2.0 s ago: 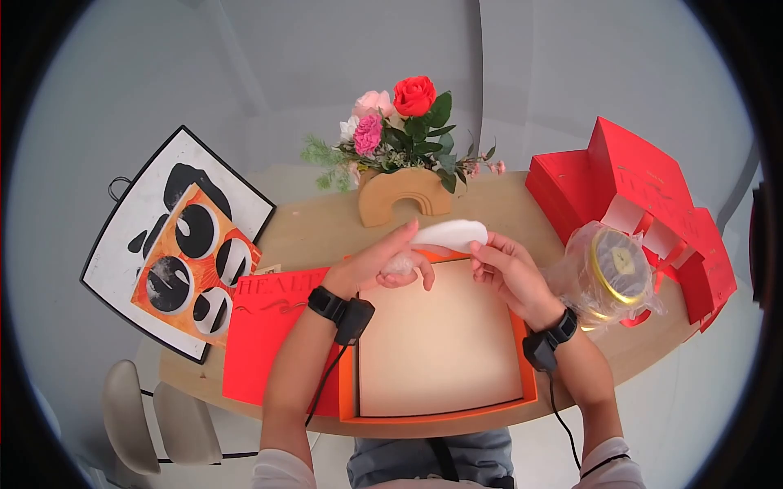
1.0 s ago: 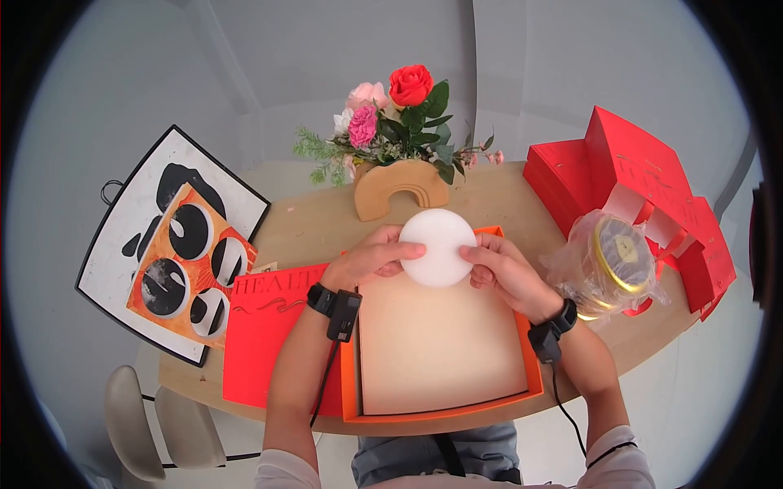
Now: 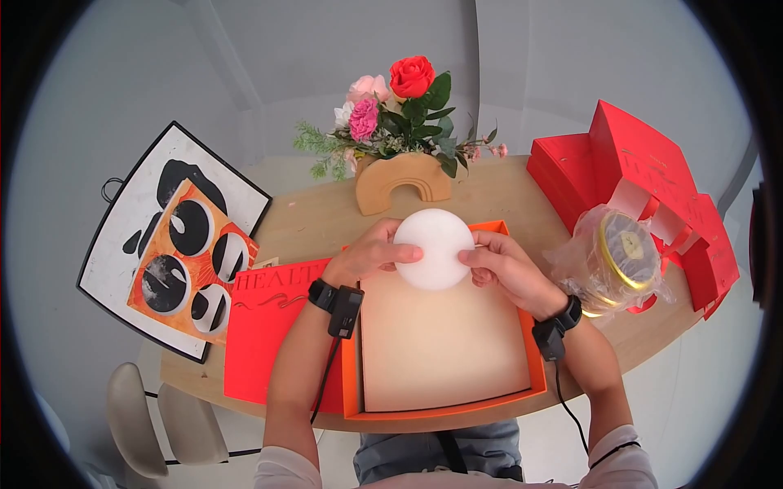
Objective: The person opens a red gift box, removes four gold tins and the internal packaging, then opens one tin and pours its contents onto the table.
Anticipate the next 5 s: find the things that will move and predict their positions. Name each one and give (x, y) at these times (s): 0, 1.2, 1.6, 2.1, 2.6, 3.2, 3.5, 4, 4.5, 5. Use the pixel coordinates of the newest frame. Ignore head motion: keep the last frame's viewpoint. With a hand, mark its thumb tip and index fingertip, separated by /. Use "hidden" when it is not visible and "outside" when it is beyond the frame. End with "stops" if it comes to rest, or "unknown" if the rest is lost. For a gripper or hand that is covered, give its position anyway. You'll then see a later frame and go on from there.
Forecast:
white foam disc: (433, 248) (439, 244) (440, 241) (442, 241) (443, 244) (441, 238) (441, 236) (447, 234) (441, 244) (445, 245)
left hand: (420, 252)/(432, 240) (428, 247)/(437, 226) (433, 279)/(438, 197) (435, 287)/(437, 201) (433, 291)/(441, 204) (433, 279)/(440, 201) (434, 277)/(437, 194) (426, 250)/(433, 232) (419, 241)/(428, 236) (425, 243)/(433, 240)
right hand: (462, 254)/(456, 253) (455, 291)/(456, 212) (457, 283)/(462, 212) (457, 285)/(459, 211) (458, 285)/(458, 212) (455, 281)/(464, 212) (458, 264)/(466, 211) (457, 257)/(455, 230) (459, 255)/(449, 253) (475, 234)/(459, 239)

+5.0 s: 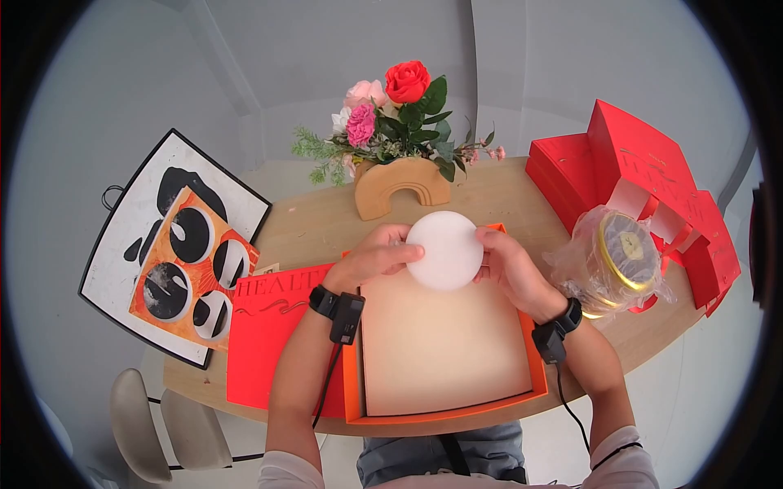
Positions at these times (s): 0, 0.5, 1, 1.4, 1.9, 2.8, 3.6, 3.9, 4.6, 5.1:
white foam disc: (444, 249) (447, 254) (441, 253) (436, 260) (430, 261) (441, 245) (442, 249) (439, 250) stops
left hand: (423, 248)/(432, 244) (428, 255)/(435, 245) (429, 258)/(436, 240) (430, 262)/(440, 246) (429, 262)/(437, 247) (422, 245)/(431, 242) stops
right hand: (474, 238)/(457, 243) (475, 233)/(463, 239) (471, 237)/(460, 239) (465, 246)/(455, 243) (460, 258)/(454, 243) (468, 246)/(464, 232) stops

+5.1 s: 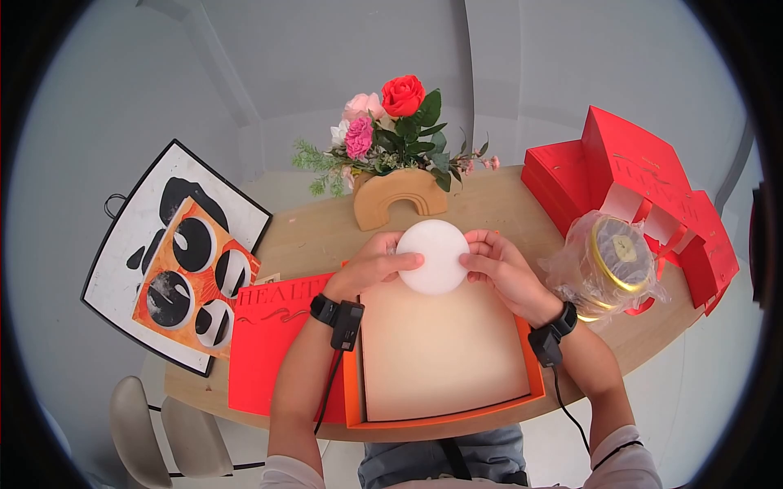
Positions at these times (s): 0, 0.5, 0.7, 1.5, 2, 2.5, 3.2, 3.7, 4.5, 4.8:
white foam disc: (432, 257) (431, 256) (431, 256) (430, 256) (437, 257) (433, 256) (427, 256) (426, 257) (427, 267) (378, 260)
left hand: (421, 258)/(427, 244) (423, 258)/(431, 242) (421, 256)/(430, 241) (422, 255)/(431, 243) (420, 249)/(425, 250) (416, 242)/(420, 252) (409, 226)/(424, 244) (412, 238)/(422, 245) (416, 239)/(422, 246) (352, 238)/(363, 245)

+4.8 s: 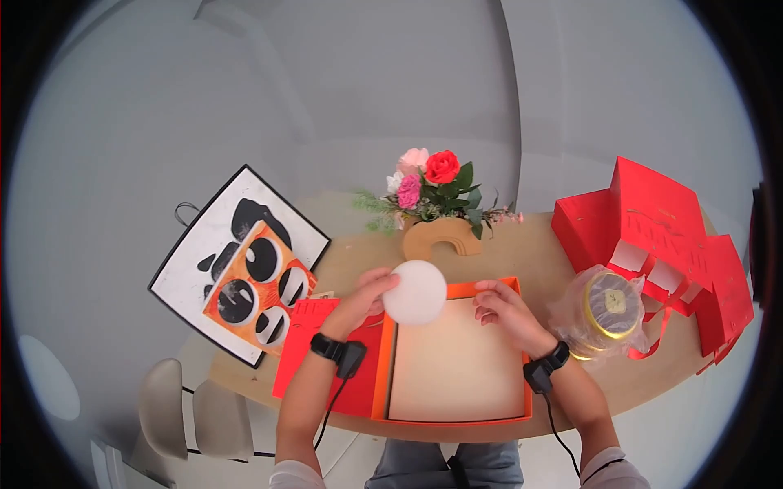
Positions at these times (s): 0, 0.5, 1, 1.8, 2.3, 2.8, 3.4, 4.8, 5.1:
white foam disc: (415, 292) (327, 362) stops
orange four-hole box insert: (261, 289) (261, 289) (264, 289) (389, 337) (452, 344) (452, 349) (452, 355) stops
gold tin in plastic wrap: (609, 306) (609, 306) (609, 306) (609, 306) (609, 306) (609, 306) (609, 306) (481, 315) (479, 316)
left hand: (396, 276)/(404, 281) (278, 351)/(273, 352) (247, 328)/(236, 326) (293, 342)/(300, 341) (378, 326)/(377, 315) (396, 348)/(388, 330) (398, 357)/(394, 349) (386, 356)/(390, 338) (385, 355)/(391, 338)
right hand: (482, 296)/(477, 287) (490, 294)/(482, 294) (509, 314)/(504, 314) (505, 351)/(506, 320) (505, 380)/(532, 329) (501, 382)/(527, 333) (503, 380)/(519, 352) (485, 344)/(473, 289) (470, 347)/(469, 296)

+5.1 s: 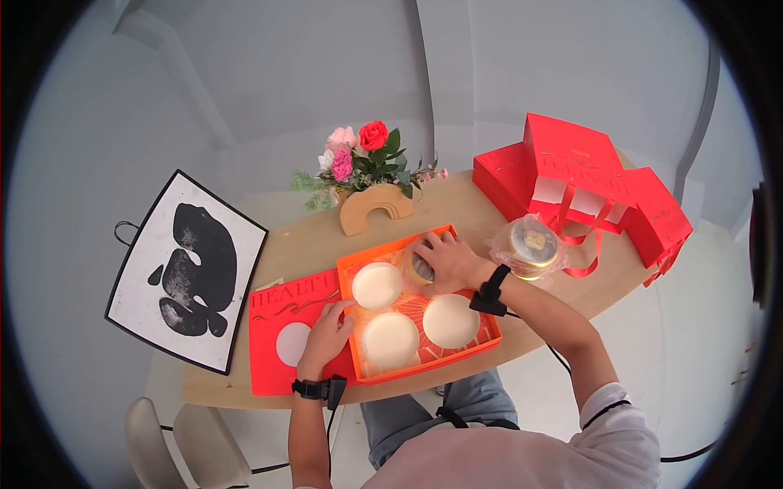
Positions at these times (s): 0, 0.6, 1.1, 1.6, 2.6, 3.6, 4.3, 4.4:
gold tin in plastic wrap: (532, 244) (532, 244) (532, 244) (532, 244) (422, 242) (366, 283) (370, 282) (374, 280)
left hand: (351, 318)/(352, 301) (351, 318)/(351, 302) (350, 317)/(351, 301) (351, 318)/(352, 302) (351, 318)/(351, 299) (351, 318)/(333, 296) (351, 316)/(339, 300) (350, 317)/(339, 301)
right hand: (427, 292)/(414, 247) (428, 287)/(420, 248) (439, 284)/(443, 260) (468, 267)/(466, 245) (430, 276)/(424, 203) (369, 318)/(364, 261) (378, 318)/(369, 263) (395, 296)/(391, 248)

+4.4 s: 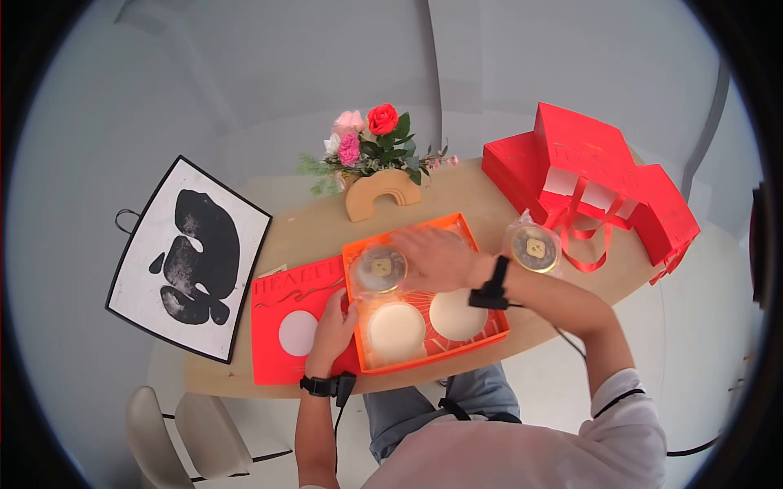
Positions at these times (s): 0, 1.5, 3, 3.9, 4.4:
gold tin in plastic wrap: (533, 248) (453, 311) stops
crumpled clear plastic wrapper: hidden hidden hidden (322, 317) (404, 315)
left hand: (355, 306)/(344, 289) (353, 304)/(348, 291) (353, 303)/(346, 293) (313, 320)/(316, 284) (419, 321)/(409, 283)
right hand: (402, 286)/(399, 235) (451, 339)/(435, 283) (460, 332)/(445, 281) (479, 278)/(475, 236) (427, 320)/(412, 291)

